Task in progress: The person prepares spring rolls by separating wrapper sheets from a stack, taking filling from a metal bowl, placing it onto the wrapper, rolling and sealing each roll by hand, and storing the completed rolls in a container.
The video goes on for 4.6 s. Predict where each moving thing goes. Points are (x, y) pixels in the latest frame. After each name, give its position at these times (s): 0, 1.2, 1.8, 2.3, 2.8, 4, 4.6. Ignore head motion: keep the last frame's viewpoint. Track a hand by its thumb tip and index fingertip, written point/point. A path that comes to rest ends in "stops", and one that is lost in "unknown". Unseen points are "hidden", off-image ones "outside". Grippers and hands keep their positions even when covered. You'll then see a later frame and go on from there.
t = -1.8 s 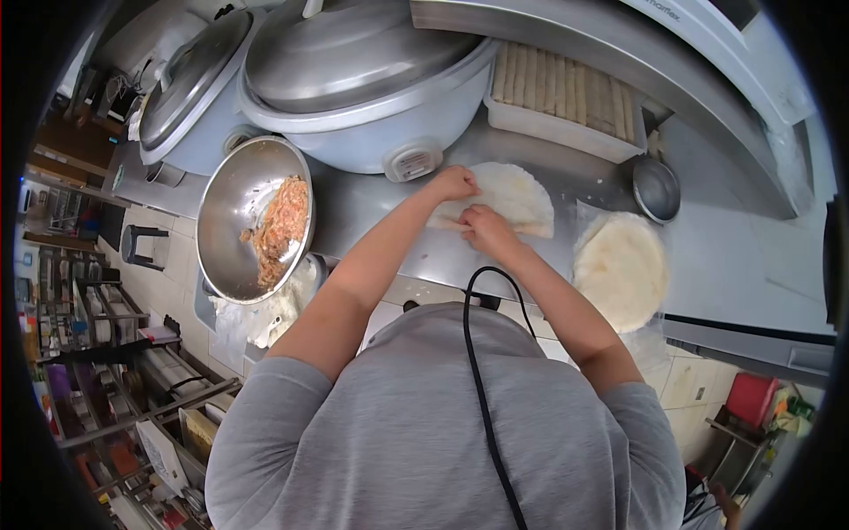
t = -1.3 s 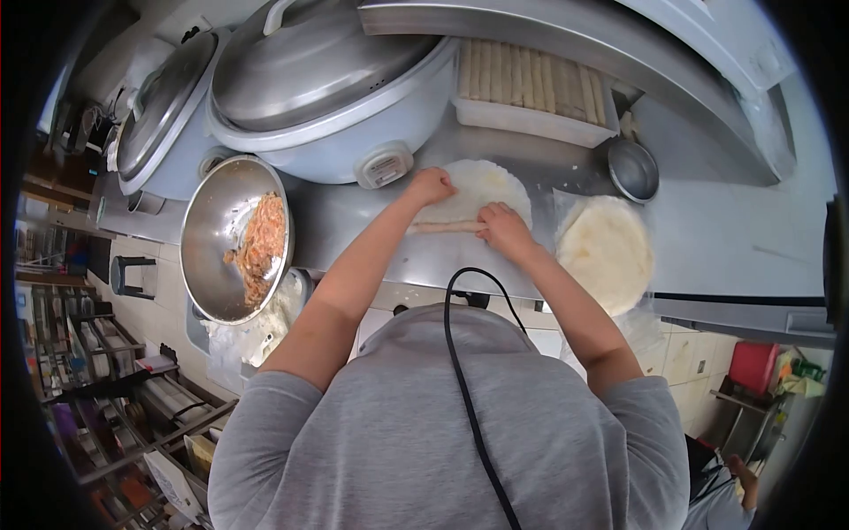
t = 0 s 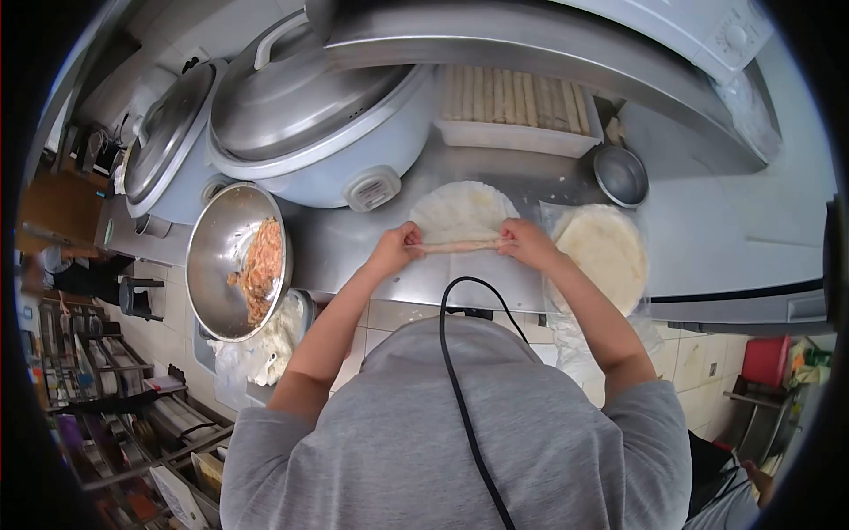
left hand: (422, 254)/(421, 236) (436, 241)/(440, 219) (431, 251)/(434, 233) (443, 267)/(450, 252) (444, 280)/(451, 253) (448, 246)/(452, 230) (446, 259)/(450, 238)
right hand: (500, 254)/(502, 238) (488, 236)/(478, 221) (491, 250)/(488, 233) (458, 265)/(457, 256) (467, 271)/(461, 258) (485, 245)/(481, 230) (601, 180)/(614, 191)

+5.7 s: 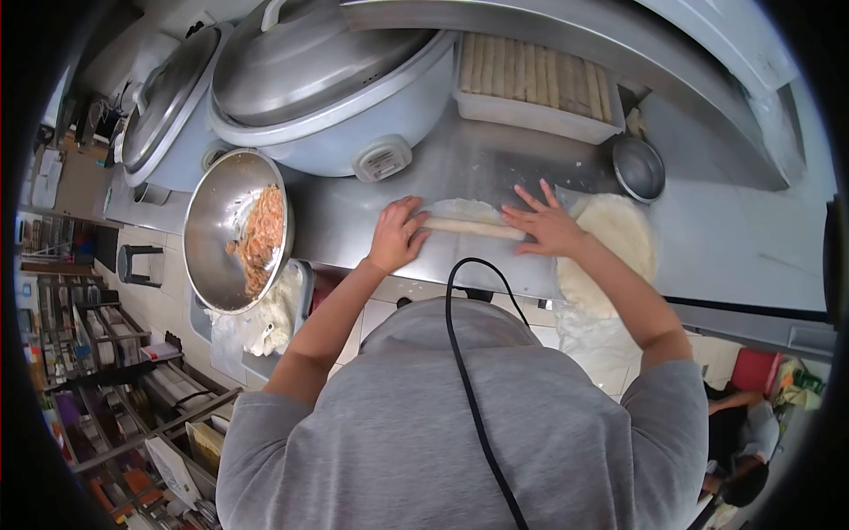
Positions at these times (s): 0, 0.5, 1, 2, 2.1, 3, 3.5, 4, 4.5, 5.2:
spring roll: (467, 225) (472, 212) (472, 211) (468, 192) (452, 187) (389, 195) (403, 193) (411, 190) (409, 193) (436, 222)
left hand: (426, 231)/(428, 212) (457, 231)/(465, 205) (459, 218)/(466, 203) (493, 203)/(494, 184) (482, 192)/(481, 179) (354, 121)/(358, 165) (382, 197)/(355, 135) (439, 187)/(441, 190) (442, 191)/(446, 198) (464, 177)/(464, 190)
right hand: (517, 259)/(504, 224) (494, 230)/(489, 216) (498, 221)/(490, 209) (472, 192)/(468, 176) (459, 190)/(457, 173) (441, 208)/(456, 123) (419, 189)/(409, 175) (412, 187)/(411, 179) (405, 246)/(421, 192) (434, 215)/(439, 175)

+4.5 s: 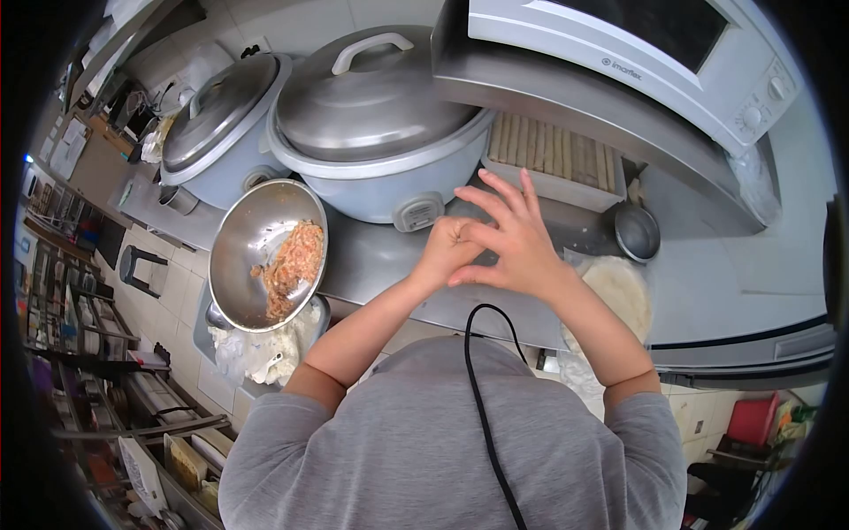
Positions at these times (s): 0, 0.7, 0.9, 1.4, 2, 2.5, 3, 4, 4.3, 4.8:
spring roll: (460, 237) (474, 266) (488, 269) (491, 233) (588, 173) (573, 172) hidden hidden hidden hidden
round wrapper sheet: (616, 294) (616, 294) (616, 294) (616, 294) (616, 294) (616, 294) (622, 300) (573, 237) (516, 260) (494, 229)
left hand: (484, 239)/(486, 246) (498, 232)/(496, 243) (453, 226)/(462, 233) (425, 264)/(422, 255) (429, 267)/(427, 263) (428, 266)/(426, 264) (427, 262)/(425, 260) (527, 221)/(522, 196) (507, 229)/(505, 232) (463, 211)/(472, 207)
right hand: (455, 278)/(472, 236) (477, 257)/(483, 226) (507, 260)/(503, 244) (501, 252)/(501, 227) (588, 139)/(589, 140) (569, 147)/(576, 138) (584, 303)/(590, 300) (587, 212)/(582, 199) (527, 228)/(537, 179) (547, 212)/(544, 204)

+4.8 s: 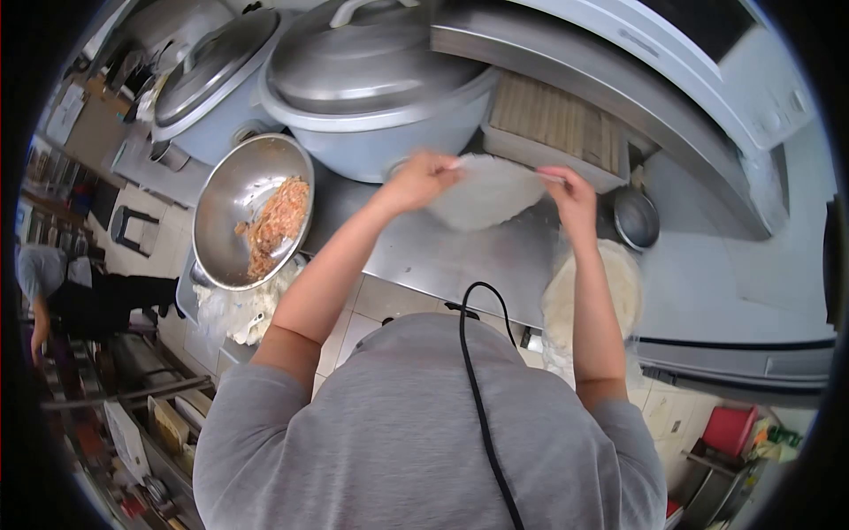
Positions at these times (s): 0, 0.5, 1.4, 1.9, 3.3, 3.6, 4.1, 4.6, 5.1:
round wrapper sheet: (486, 189) (462, 229) (474, 223) stops
portion of orange meat filling: hidden hidden hidden hidden (272, 247) (277, 243) (268, 250) (278, 250) (463, 231)
left hand: (455, 173)/(466, 170) (370, 257)/(381, 234) (206, 262)/(196, 250) (208, 261)/(201, 250) (211, 259)/(207, 249) (210, 258)/(208, 249) (208, 258)/(207, 249) (210, 258)/(209, 251) (342, 225)/(346, 212)
right hand: (546, 183)/(543, 174) (498, 237)/(482, 228) (263, 251)/(258, 256) (262, 261)/(260, 251) (277, 259)/(275, 252) (283, 253)/(282, 248) (270, 265)/(275, 259) (279, 265)/(283, 257) (455, 239)/(452, 233)

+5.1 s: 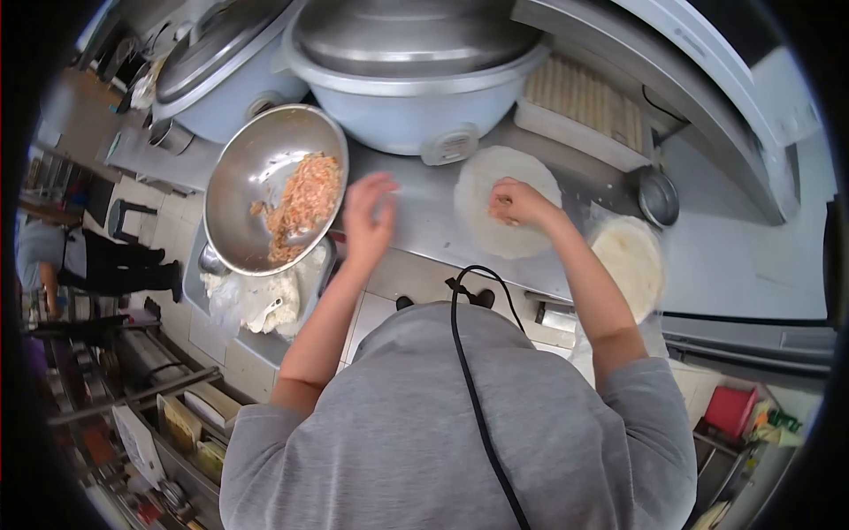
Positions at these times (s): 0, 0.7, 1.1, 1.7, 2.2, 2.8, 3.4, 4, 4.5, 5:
portion of orange meat filling: (503, 205) (498, 212) (494, 215) (484, 210) (481, 208) (476, 206) (480, 204) (505, 211) (512, 213) (525, 214)
left hand: (388, 198)/(392, 184) (505, 208)/(511, 188) (497, 222)/(506, 203) (484, 210)/(487, 202) (482, 212)/(490, 196) (472, 204)/(475, 196) (488, 207)/(485, 200) (515, 213)/(517, 207) (533, 213)/(534, 208) (542, 213)/(542, 207)
right hand: (496, 214)/(492, 207) (513, 217)/(516, 203) (506, 220)/(509, 207) (500, 216)/(496, 207) (491, 216)/(493, 201) (490, 211)/(490, 198) (487, 213)/(491, 199) (510, 223)/(515, 208) (535, 221)/(536, 212) (550, 223)/(551, 214)

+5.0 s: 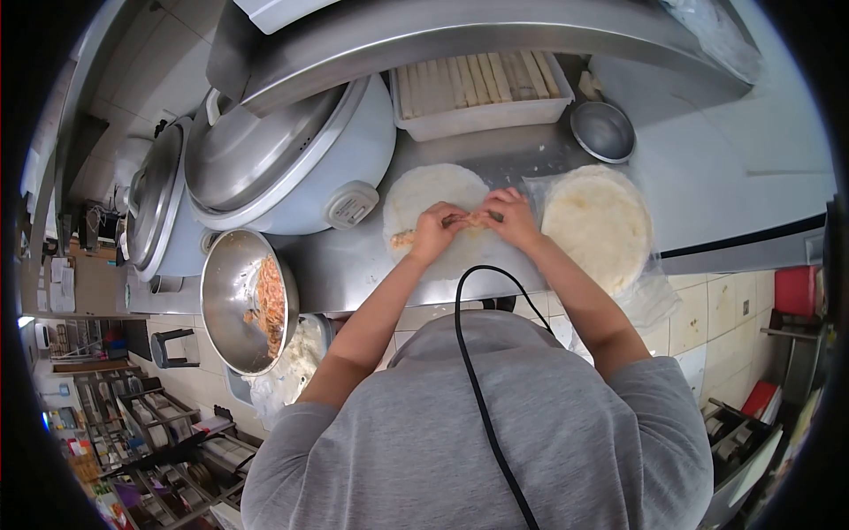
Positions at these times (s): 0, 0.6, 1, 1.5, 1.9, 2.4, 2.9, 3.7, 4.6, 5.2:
portion of orange meat filling: (462, 224) (452, 228) (443, 231) (434, 233) (434, 230) (434, 230) hidden hidden hidden hidden
left hand: (465, 222)/(463, 215) (476, 219)/(474, 214) (485, 219)/(482, 212) (488, 211)/(486, 204) (367, 204)/(378, 194) (319, 246)/(318, 238) (431, 244)/(431, 230) (421, 205)/(423, 202) (434, 201)/(425, 198) (452, 200)/(444, 194)
right hand: (483, 224)/(481, 215) (484, 224)/(483, 215) (491, 222)/(490, 213) (503, 203)/(499, 200) (470, 203)/(462, 192) (466, 235)/(468, 232) (460, 206)/(461, 190) (435, 238)/(432, 227) (453, 240)/(450, 225) (478, 235)/(478, 221)

